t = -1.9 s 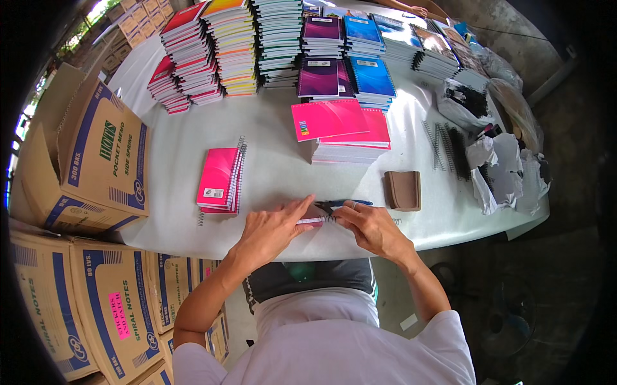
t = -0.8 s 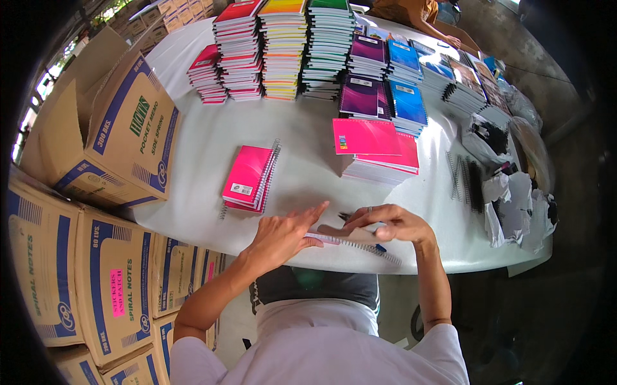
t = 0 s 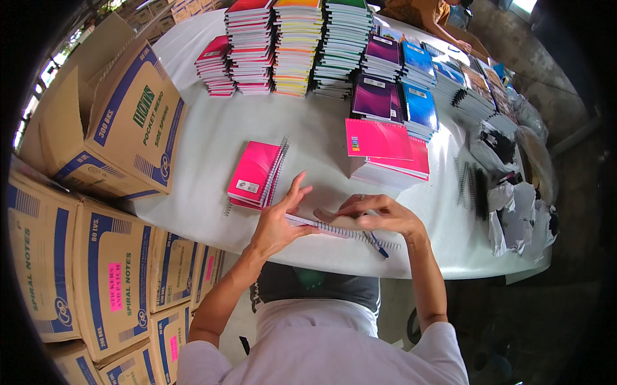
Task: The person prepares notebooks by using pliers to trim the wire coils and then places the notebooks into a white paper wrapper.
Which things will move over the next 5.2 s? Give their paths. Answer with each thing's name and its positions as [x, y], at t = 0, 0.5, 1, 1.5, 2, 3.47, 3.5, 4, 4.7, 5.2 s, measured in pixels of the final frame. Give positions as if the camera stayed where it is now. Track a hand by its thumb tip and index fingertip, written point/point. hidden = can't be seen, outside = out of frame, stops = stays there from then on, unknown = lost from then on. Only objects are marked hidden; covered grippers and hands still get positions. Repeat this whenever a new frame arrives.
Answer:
blue-handled pliers: [374, 240] [374, 240] [374, 240] [374, 240] [374, 240] [337, 237] [337, 237] [360, 216] [369, 216] [369, 216]
brown leather pad: [342, 220] [332, 215] [322, 208] [419, 207] [424, 210] stops
pink pocket notebook: [316, 227] [325, 225] [329, 224] [328, 226] [311, 233] [319, 197] [319, 197] [312, 198] [257, 160] [260, 158]
pink notebook cover: [379, 140] [379, 140] [379, 140] [379, 140] [379, 140] [379, 140] [379, 140] [379, 140] [381, 137] [397, 149]
spiral wire coil: [347, 234] [342, 228] [334, 222] [329, 221] [308, 233] [332, 201] [332, 201] [312, 205] hidden hidden
left hand: [320, 234]/[301, 171] [318, 227]/[294, 169] [319, 225]/[294, 171] [314, 235]/[325, 209] [310, 243]/[320, 217] [319, 223]/[320, 190] [319, 223]/[320, 190] [295, 222]/[307, 187] [253, 162]/[248, 132] [385, 180]/[398, 143]
right hand: [352, 226]/[339, 218] [352, 220]/[334, 212] [328, 215]/[324, 206] [397, 223]/[405, 204] [328, 239]/[317, 228] [334, 252]/[332, 230] [334, 252]/[331, 230] [352, 216]/[354, 198] [363, 155]/[357, 136] [478, 153]/[476, 152]

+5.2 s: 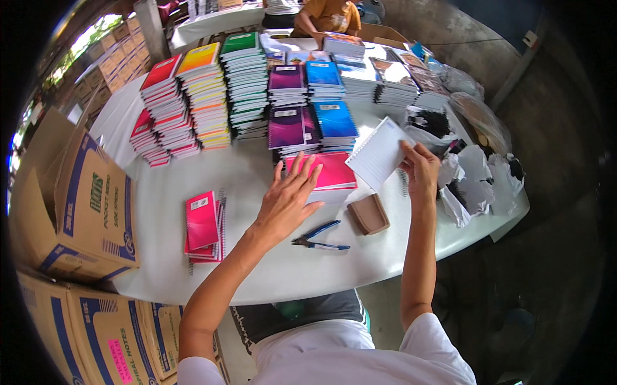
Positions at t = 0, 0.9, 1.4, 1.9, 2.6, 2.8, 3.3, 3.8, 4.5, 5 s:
pink pocket notebook: hidden [329, 169] [327, 168] [323, 165] [288, 270] [302, 266] [291, 272] [298, 271] [277, 252] [287, 247]
pink notebook cover: [320, 170] [332, 165] [331, 162] [326, 160] hidden hidden hidden hidden [279, 252] [285, 248]
white punched paper sheets: [380, 154] [369, 176] [376, 175] stops
left hand: [319, 203]/[320, 165] [320, 186]/[321, 165] [318, 182]/[318, 162] [318, 183]/[319, 159] [275, 268]/[243, 225] [306, 273]/[308, 235] [291, 277]/[306, 246] [300, 278]/[308, 245] [254, 231]/[278, 220] [252, 233]/[282, 217]
right hand: [405, 143]/[403, 143] [384, 161]/[387, 164] [354, 167]/[350, 171] [344, 141]/[336, 154] [313, 274]/[307, 264] [317, 275]/[309, 259] [404, 162]/[410, 160] [423, 151]/[421, 145] [392, 184]/[393, 176] [303, 253]/[303, 247]

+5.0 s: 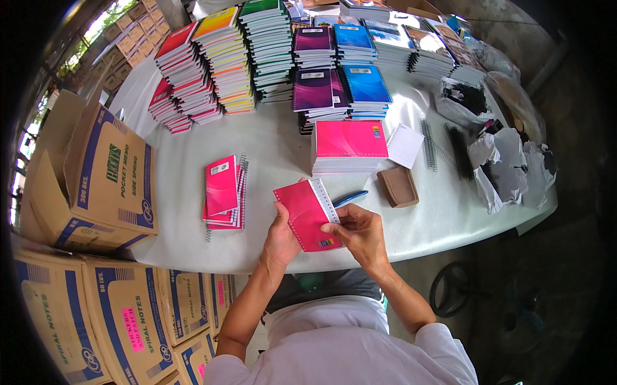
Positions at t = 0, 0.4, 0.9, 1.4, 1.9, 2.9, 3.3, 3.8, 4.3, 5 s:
pink pocket notebook: [308, 216] [309, 215] [308, 212] [310, 212] [296, 205] [299, 198] [306, 240] [308, 228] [323, 232] [323, 230]
pink notebook cover: [306, 217] [304, 216] [305, 213] [313, 210] [352, 185] [336, 218] [306, 237] hidden hidden hidden
left hand: [272, 200]/[305, 184] [274, 202]/[305, 186] [281, 203]/[300, 183] [283, 208]/[302, 193] [270, 207]/[282, 182] [289, 220]/[271, 178] [300, 251]/[268, 196] [307, 235]/[264, 183] [322, 238]/[338, 209] [330, 236]/[333, 207]
right hand: [325, 223]/[325, 216] [330, 219]/[329, 217] [326, 220]/[327, 216] [341, 210]/[344, 211] [368, 203]/[367, 205] [345, 223]/[338, 211] [320, 244]/[321, 227] [321, 234]/[329, 218] [414, 147]/[421, 144] [432, 153]/[432, 141]

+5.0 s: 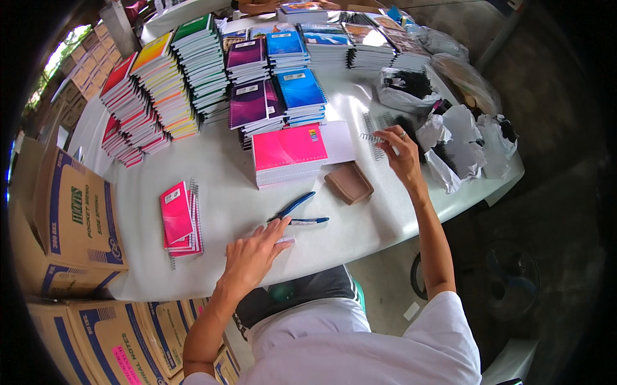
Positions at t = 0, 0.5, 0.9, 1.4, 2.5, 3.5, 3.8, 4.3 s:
brown leather pad: [349, 183] [349, 183] [349, 183] [349, 183] [303, 238] [282, 245] [277, 236] [264, 242]
pink pocket notebook: [278, 241] [280, 236] [280, 238] [286, 243] [278, 260] [271, 255] [271, 249] [276, 249]
spiral wire coil: [376, 138] [320, 224] [331, 230] [331, 236] [317, 257] [321, 245] [308, 245] [295, 245]
left hand: [286, 245]/[284, 216] [285, 242]/[286, 212] [290, 243]/[291, 212] [293, 248]/[295, 229] [291, 265]/[281, 210] [276, 258]/[262, 205] [271, 255]/[239, 202] [273, 254]/[230, 204]
right hand: [379, 145]/[376, 133] [313, 234]/[305, 225] [316, 239]/[306, 227] [309, 249]/[303, 238] [320, 248]/[303, 239] [297, 246]/[286, 237] [289, 238]/[281, 232] [279, 244]/[272, 238]

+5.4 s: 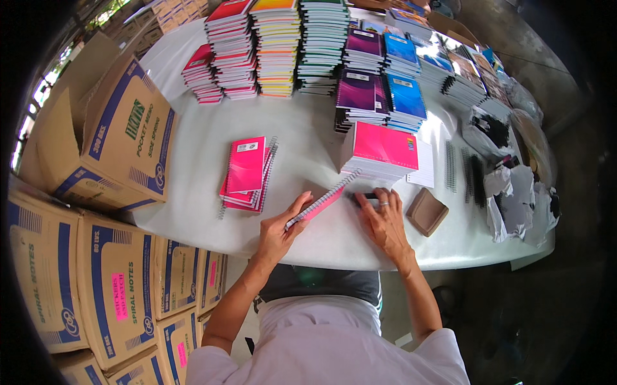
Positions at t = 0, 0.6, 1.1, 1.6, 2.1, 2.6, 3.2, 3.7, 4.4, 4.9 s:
blue-handled pliers: [366, 197] [325, 229] [340, 217] [352, 220] [352, 220] [352, 220] [352, 220] [352, 220] [365, 216] [399, 224]
pink pocket notebook: [316, 207] [307, 198] [296, 178] [251, 169] [248, 177] [243, 177] stops
stack of unbound pink notebooks: [380, 152] [380, 152] [380, 152] [380, 152] [380, 152] [372, 150] [375, 151] [367, 176] [369, 170] [370, 167]
spiral wire coil: [323, 199] [318, 190] [300, 179] [271, 166] [266, 174] stops
left hand: [308, 218]/[305, 192] [308, 212]/[302, 185] [295, 197]/[285, 167] [225, 141]/[219, 134] [239, 155]/[228, 132] [288, 173]/[296, 141] [338, 184]/[340, 177] [340, 167]/[347, 173] [322, 144]/[320, 135] [345, 195]/[337, 163]
right hand: [364, 212]/[360, 191] [319, 247]/[316, 220] [341, 227]/[333, 213] [286, 178]/[291, 160] [343, 166]/[337, 138] [368, 168]/[349, 146] [414, 171]/[400, 139] [387, 224]/[381, 192] [362, 239]/[357, 216] [412, 178]/[407, 166]

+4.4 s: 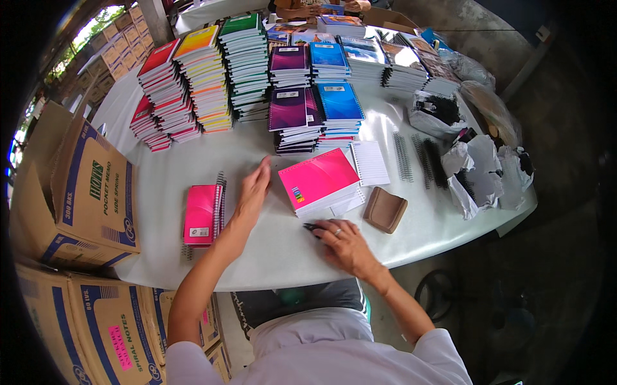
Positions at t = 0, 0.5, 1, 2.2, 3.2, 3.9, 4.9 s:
blue-handled pliers: [320, 230] [354, 231] stops
stack of unbound pink notebooks: [320, 183] [320, 179] [318, 183] [320, 173] stops
pink pocket notebook: hidden hidden hidden [317, 159] [308, 152] [320, 133] [298, 245]
left hand: [269, 168]/[268, 159] [303, 212]/[289, 182] [294, 209]/[293, 187] [308, 205]/[280, 170] [265, 195]/[268, 178] [304, 175]/[270, 137] [289, 249]/[271, 207]
right hand: [328, 251]/[318, 230] [367, 180]/[359, 169] [339, 166]/[334, 159] [306, 193]/[290, 183] [314, 174]/[299, 156] [328, 140]/[334, 111] [309, 249]/[313, 237]

